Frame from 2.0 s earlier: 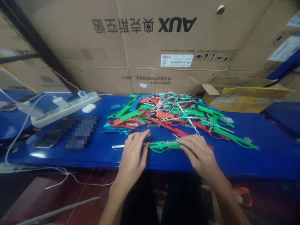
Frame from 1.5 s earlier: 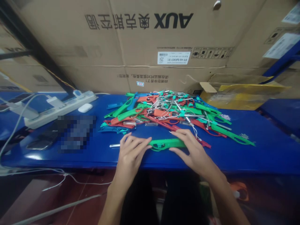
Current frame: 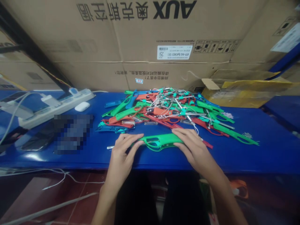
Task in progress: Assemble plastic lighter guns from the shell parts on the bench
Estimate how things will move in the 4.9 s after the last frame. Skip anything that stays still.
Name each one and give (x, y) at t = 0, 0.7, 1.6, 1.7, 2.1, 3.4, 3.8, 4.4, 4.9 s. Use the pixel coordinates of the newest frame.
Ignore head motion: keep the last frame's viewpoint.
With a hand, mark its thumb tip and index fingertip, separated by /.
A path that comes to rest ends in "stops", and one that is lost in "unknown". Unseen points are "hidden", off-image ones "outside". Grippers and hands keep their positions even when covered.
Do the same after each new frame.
green plastic shell half: (163, 140) (163, 143) (163, 142) (162, 142) (162, 143) (163, 143) (163, 143) (163, 142) (200, 126)
left hand: (141, 142)/(144, 136) (143, 143)/(147, 140) (144, 144)/(146, 140) (144, 144)/(147, 141) (144, 144)/(147, 142) (142, 143)/(147, 140) (142, 142)/(147, 135) (143, 142)/(147, 136) (145, 142)/(143, 130)
right hand: (175, 144)/(169, 133) (171, 147)/(168, 137) (172, 145)/(168, 137) (172, 145)/(168, 138) (172, 146)/(167, 140) (172, 146)/(165, 141) (171, 144)/(166, 136) (176, 144)/(168, 136) (206, 129)/(206, 128)

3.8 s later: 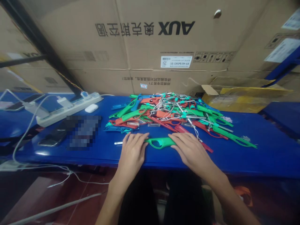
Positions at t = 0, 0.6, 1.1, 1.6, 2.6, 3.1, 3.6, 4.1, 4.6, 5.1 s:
green lighter body with metal tube: (157, 143) (157, 144) (158, 141) (157, 140) (159, 138) (163, 141) (161, 142) (160, 143) (161, 144) (157, 139)
green plastic shell half: (165, 142) (166, 141) (200, 124) (223, 121) (222, 129) stops
green plastic shell half: (233, 137) (233, 137) (233, 137) (238, 134) (250, 125) (180, 136) (175, 141) (172, 141) (171, 142) (167, 137)
left hand: (146, 142)/(151, 136) (147, 142)/(151, 137) (148, 142)/(147, 130) (140, 139)/(139, 130) (140, 138)/(142, 130) (164, 147)/(166, 135) (160, 153)/(166, 142) (151, 141)/(154, 135) (151, 143)/(153, 139) (145, 139)/(147, 135)
right hand: (173, 144)/(168, 137) (177, 144)/(170, 136) (205, 131)/(206, 130) (229, 134)/(225, 130) (240, 127)/(240, 132) (180, 140)/(181, 144) (181, 142)/(181, 129) (177, 145)/(175, 138) (177, 146)/(173, 136) (206, 113)/(200, 105)

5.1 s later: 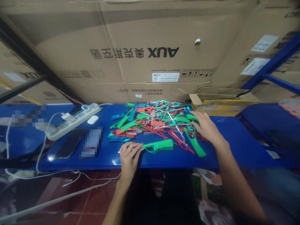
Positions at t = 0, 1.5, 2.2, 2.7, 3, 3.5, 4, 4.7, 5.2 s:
green plastic shell half: (159, 146) (152, 140) stops
green plastic shell half: (193, 117) (164, 146) (161, 148) (160, 149) (160, 148) (159, 148) (159, 151) (161, 152) (156, 151)
right hand: (191, 123)/(187, 115) (169, 150)/(169, 141) (167, 152)/(165, 143) (167, 153)/(163, 145) (167, 152)/(163, 144) (168, 152)/(163, 144) (167, 156)/(164, 150) (166, 157)/(166, 150) (156, 157)/(158, 152)

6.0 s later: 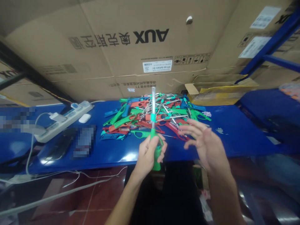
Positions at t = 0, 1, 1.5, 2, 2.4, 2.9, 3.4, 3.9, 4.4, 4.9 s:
green lighter body with metal tube: (154, 139) (179, 149) (188, 155) (145, 136) (144, 133) (136, 133) (131, 133) (134, 132) (131, 132) (132, 132)
green plastic shell half: (156, 150) (175, 154) (181, 162) (144, 143) (143, 140) (137, 140) (134, 139) stops
left hand: (159, 136)/(164, 142) (179, 159)/(181, 146) (184, 172)/(187, 172) (152, 141)/(154, 149) (140, 131)/(154, 138) (132, 127)/(144, 137) (124, 129)/(139, 136) (127, 129)/(142, 136) (124, 130)/(138, 134) (125, 130)/(141, 134)
right hand: (191, 131)/(177, 128) (181, 145)/(171, 155) (191, 135)/(183, 146) (227, 132)/(227, 130) (227, 131)/(227, 135) (168, 140)/(168, 142) (146, 142)/(144, 143) (143, 147)/(141, 149) (142, 152)/(136, 145) (148, 153)/(144, 140)

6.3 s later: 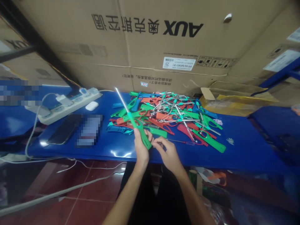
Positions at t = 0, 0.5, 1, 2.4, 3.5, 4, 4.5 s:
green lighter body with metal tube: (139, 130) (141, 128) (142, 127) (138, 134) (149, 130) (150, 133) (149, 134)
green plastic shell half: (143, 136) (144, 135) (145, 134) (142, 140) (151, 138) (152, 139) (151, 140)
screwdriver with red-purple handle: (191, 143) (191, 143) (191, 143) (191, 143) (197, 147) (186, 157) (180, 155)
left hand: (135, 127)/(147, 135) (139, 128)/(148, 137) (141, 127)/(150, 137) (132, 131)/(147, 130) (148, 131)/(157, 128) stops
right hand: (153, 143)/(152, 146) (153, 146)/(151, 149) (153, 146)/(152, 149) (179, 152)/(178, 140) (191, 148)/(194, 145) (187, 159)/(189, 153) (184, 157)/(184, 152)

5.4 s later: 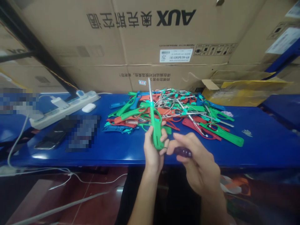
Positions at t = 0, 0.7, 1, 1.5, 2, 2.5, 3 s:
green lighter body with metal tube: (156, 124) (154, 123) (156, 123) (156, 124) (159, 122) (156, 122) (151, 121)
screwdriver with red-purple handle: (181, 151) (185, 147) (186, 145) (185, 143) (192, 140) (193, 140) (188, 135)
left hand: (153, 124)/(166, 123) (152, 123)/(165, 123) (155, 123)/(166, 123) (154, 122)/(165, 123) (160, 122)/(168, 123) (157, 122)/(164, 122) (151, 124)/(159, 124)
right hand: (176, 154)/(174, 134) (178, 160)/(172, 157) (180, 148)/(186, 141) (188, 145)/(197, 135) (189, 138)/(192, 132) (190, 138)/(202, 129) (192, 134)/(192, 122)

